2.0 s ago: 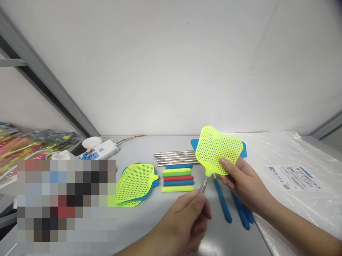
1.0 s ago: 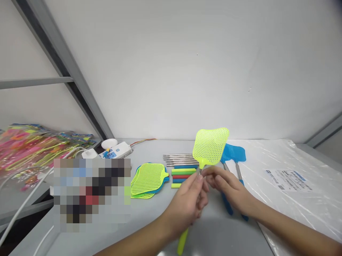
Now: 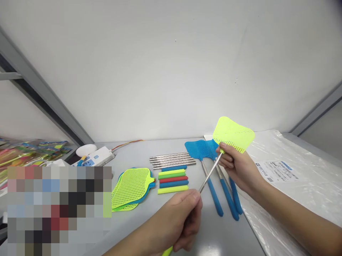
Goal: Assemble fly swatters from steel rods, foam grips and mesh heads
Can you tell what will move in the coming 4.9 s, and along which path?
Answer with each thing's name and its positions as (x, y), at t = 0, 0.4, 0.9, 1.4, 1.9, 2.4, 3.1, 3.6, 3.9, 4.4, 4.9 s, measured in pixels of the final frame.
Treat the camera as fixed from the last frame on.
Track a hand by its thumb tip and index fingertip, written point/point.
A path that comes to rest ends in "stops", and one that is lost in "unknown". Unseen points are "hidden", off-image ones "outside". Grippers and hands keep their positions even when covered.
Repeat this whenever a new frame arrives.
green fly swatter with telescopic steel shaft: (211, 173) (211, 168) (217, 160) (225, 153) (240, 151) (236, 143) (222, 159) (218, 161) (214, 164) (209, 170) (185, 169)
left hand: (198, 194)/(198, 217) (196, 190)/(192, 212) (192, 187)/(183, 209) (187, 184)/(178, 205) (188, 188)/(181, 210) (181, 186)/(178, 202) (192, 190)/(190, 210) (195, 193)/(194, 213) (195, 192)/(196, 211) (196, 193)/(198, 211) (183, 174)/(190, 189)
right hand: (221, 143)/(219, 151) (226, 143)/(217, 154) (229, 141)/(221, 150) (223, 147)/(217, 155) (211, 165)/(205, 173) (224, 145)/(217, 153) (226, 145)/(223, 155) (223, 150)/(209, 156) (215, 155)/(209, 163) (227, 140)/(225, 149) (204, 168)/(201, 172)

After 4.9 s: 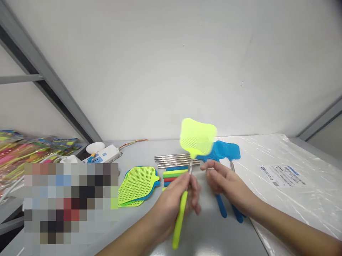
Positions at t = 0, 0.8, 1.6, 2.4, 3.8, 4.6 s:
green fly swatter with telescopic steel shaft: (190, 169) (214, 154) (214, 173) stops
green foam grip: (165, 189) (165, 189) (165, 189) hidden (197, 197) (204, 187)
steel rod: (175, 166) (175, 166) (175, 166) (175, 166) (226, 154) (242, 155)
left hand: (188, 173)/(195, 188) (198, 184)/(206, 175) (225, 241)/(229, 223) (199, 198)/(192, 200) (202, 200)/(207, 193) (207, 195)/(201, 213)
right hand: (209, 168)/(206, 172) (218, 188)/(224, 195) (240, 183)/(247, 195) (202, 167)/(208, 173) (216, 159)/(216, 162) (235, 155)/(233, 161)

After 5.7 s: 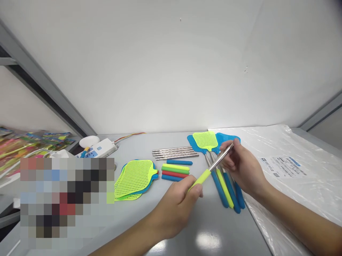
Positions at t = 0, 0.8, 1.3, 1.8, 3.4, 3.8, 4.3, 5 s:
green foam grip: (200, 181) (202, 180) (178, 236) (184, 240) (207, 155) (207, 159) (203, 164) (195, 199)
steel rod: (220, 159) (214, 165) (188, 175) (182, 183) (231, 169) (227, 175) (227, 177) (229, 199)
green mesh swatter head: (135, 177) (135, 177) (135, 177) (134, 182) (230, 116) (214, 122) (212, 129) (217, 125)
left hand: (200, 185)/(199, 199) (202, 186)/(202, 201) (197, 180)/(194, 199) (195, 184)/(196, 187) (212, 152)/(219, 156) (220, 152)/(217, 159) (221, 164)/(224, 172) (231, 194)/(224, 200)
right hand: (236, 140)/(220, 150) (224, 145)/(216, 160) (200, 159)/(191, 154) (132, 181)/(147, 166) (232, 121)/(232, 120) (219, 124)/(220, 124) (218, 129)/(222, 130) (223, 128)/(224, 130)

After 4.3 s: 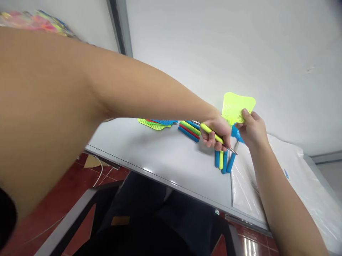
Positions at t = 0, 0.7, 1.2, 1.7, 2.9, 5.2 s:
green foam grip: (212, 133) (200, 145) (182, 143) (183, 145) (171, 144) (192, 157)
steel rod: (228, 146) (228, 149) (207, 129) (207, 130) (207, 128) (215, 146)
green mesh swatter head: (238, 108) (244, 107) (239, 109) (235, 110) (238, 112) (258, 125)
left hand: (227, 138)/(225, 146) (227, 152)/(221, 152) (209, 132)/(199, 140) stops
right hand: (244, 109)/(244, 115) (249, 110)/(246, 114) (246, 113)/(241, 115) (238, 114)/(236, 116) (219, 117)/(214, 130) (232, 129)/(228, 148)

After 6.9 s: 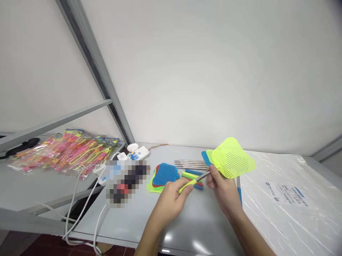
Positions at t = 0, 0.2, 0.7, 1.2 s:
green foam grip: (188, 186) (182, 191) (178, 196) (197, 198)
steel rod: (202, 176) (195, 180) (194, 185) (206, 187)
green mesh swatter head: (232, 158) (222, 159) (221, 167) (230, 164)
left hand: (193, 185)/(195, 193) (188, 190)/(188, 199) (185, 194)/(186, 201) (197, 198)/(199, 209)
right hand: (211, 166)/(208, 170) (205, 170)/(201, 175) (213, 171)/(212, 171) (211, 178)/(205, 182)

